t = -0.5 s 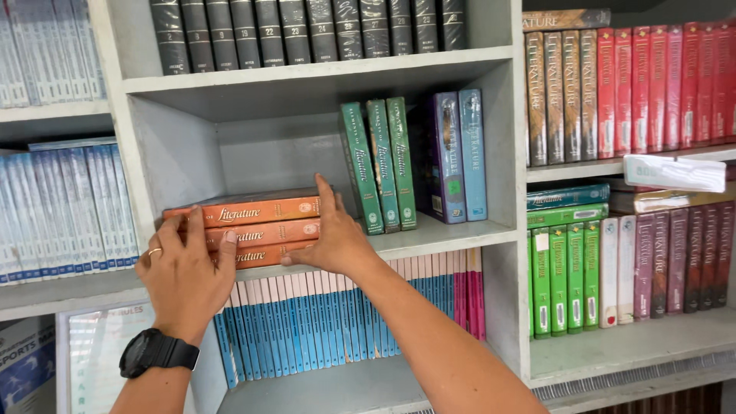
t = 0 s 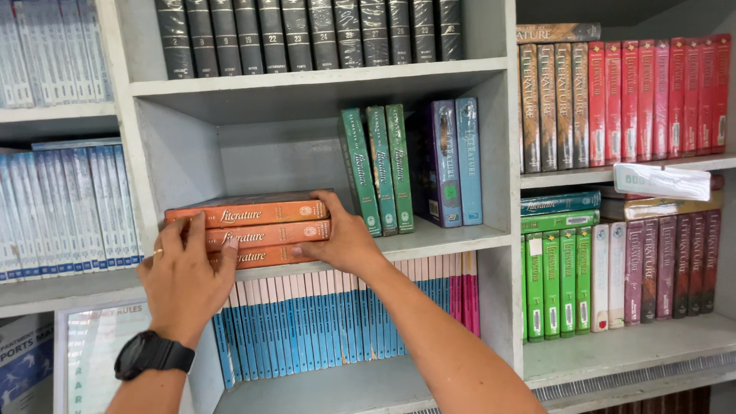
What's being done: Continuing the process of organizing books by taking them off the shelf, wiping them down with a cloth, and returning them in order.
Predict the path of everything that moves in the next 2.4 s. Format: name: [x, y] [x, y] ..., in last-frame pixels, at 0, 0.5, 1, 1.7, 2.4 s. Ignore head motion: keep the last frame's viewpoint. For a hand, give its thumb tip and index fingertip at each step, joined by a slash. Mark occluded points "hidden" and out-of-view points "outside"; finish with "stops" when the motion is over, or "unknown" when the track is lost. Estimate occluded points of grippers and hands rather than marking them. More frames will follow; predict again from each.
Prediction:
left hand: [236, 244]/[204, 213] [241, 225]/[211, 205] [242, 228]/[205, 224] [232, 261]/[210, 201] [229, 262]/[208, 208]
right hand: [288, 260]/[305, 200] [287, 254]/[303, 199] [303, 241]/[307, 201] [305, 251]/[317, 192] [298, 238]/[312, 193]

